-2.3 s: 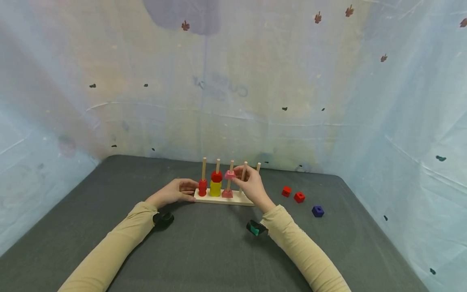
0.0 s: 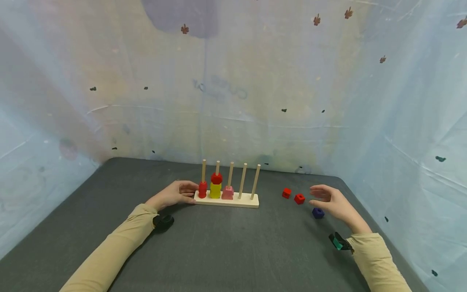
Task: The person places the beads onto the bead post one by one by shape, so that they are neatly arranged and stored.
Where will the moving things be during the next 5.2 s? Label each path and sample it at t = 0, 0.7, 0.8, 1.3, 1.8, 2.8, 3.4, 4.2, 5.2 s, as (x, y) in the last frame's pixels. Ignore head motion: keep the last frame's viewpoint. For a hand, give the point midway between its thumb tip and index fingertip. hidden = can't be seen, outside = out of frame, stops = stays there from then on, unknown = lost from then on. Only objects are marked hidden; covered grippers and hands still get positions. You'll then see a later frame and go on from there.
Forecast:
dark blue bead: (318, 213) (317, 213) (317, 213) (317, 212) (316, 200) (276, 153) (250, 159) (244, 173) (240, 196)
right hand: (308, 196) (316, 209) (315, 210) (315, 213) (313, 200) (275, 154) (246, 159) (242, 172) (245, 191)

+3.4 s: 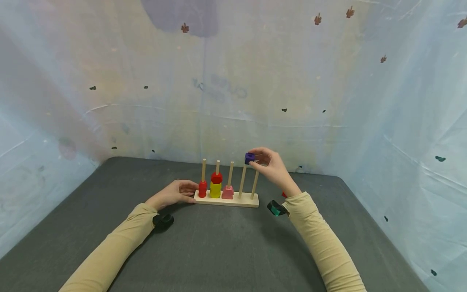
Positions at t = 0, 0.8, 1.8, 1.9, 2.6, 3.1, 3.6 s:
dark blue bead: (250, 158) (244, 172) (240, 196) stops
right hand: (246, 158) (242, 172) (245, 191) (250, 188) (297, 189) (297, 195) (298, 197)

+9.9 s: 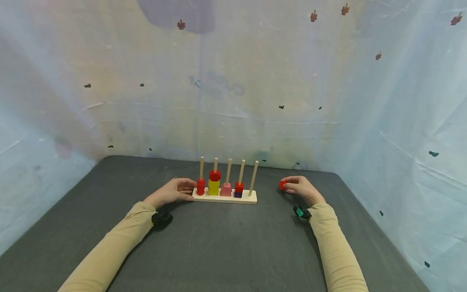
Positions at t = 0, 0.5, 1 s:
red angular bead: (282, 186) (285, 170) (272, 152)
right hand: (281, 183) (283, 169) (269, 151)

